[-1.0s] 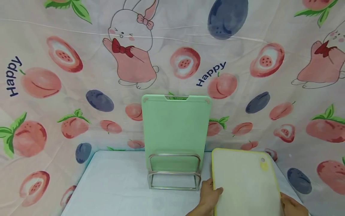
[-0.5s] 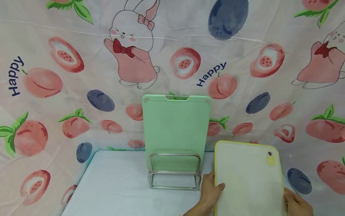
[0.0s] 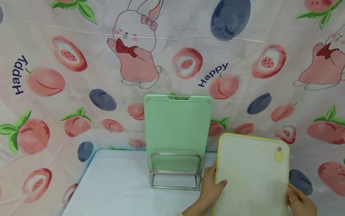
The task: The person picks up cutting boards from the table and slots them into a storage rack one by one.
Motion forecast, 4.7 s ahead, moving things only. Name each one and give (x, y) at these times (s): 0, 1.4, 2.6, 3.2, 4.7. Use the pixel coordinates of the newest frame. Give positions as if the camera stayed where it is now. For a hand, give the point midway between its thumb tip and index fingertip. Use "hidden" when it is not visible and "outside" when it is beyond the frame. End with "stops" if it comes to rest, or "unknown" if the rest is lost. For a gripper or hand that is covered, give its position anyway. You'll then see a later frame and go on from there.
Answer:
white cutting board with yellow rim: (252, 179) (261, 169) (260, 163) (250, 157) (227, 153)
left hand: (223, 171) (221, 166) (219, 157) (208, 152) (188, 153)
right hand: (287, 183) (299, 180) (294, 176) (283, 170) (260, 161)

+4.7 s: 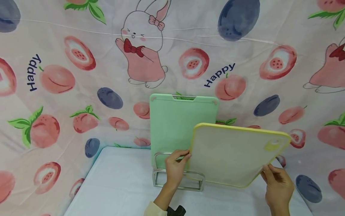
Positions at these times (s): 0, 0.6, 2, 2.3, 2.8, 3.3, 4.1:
white cutting board with yellow rim: (232, 154) (225, 153) (213, 152) (210, 151) (202, 150) (197, 149) (185, 150)
left hand: (192, 153) (186, 152) (175, 150) (172, 149) (166, 147) (160, 148) (150, 149)
right hand: (266, 164) (259, 163) (246, 163) (243, 162) (236, 160) (230, 159) (218, 156)

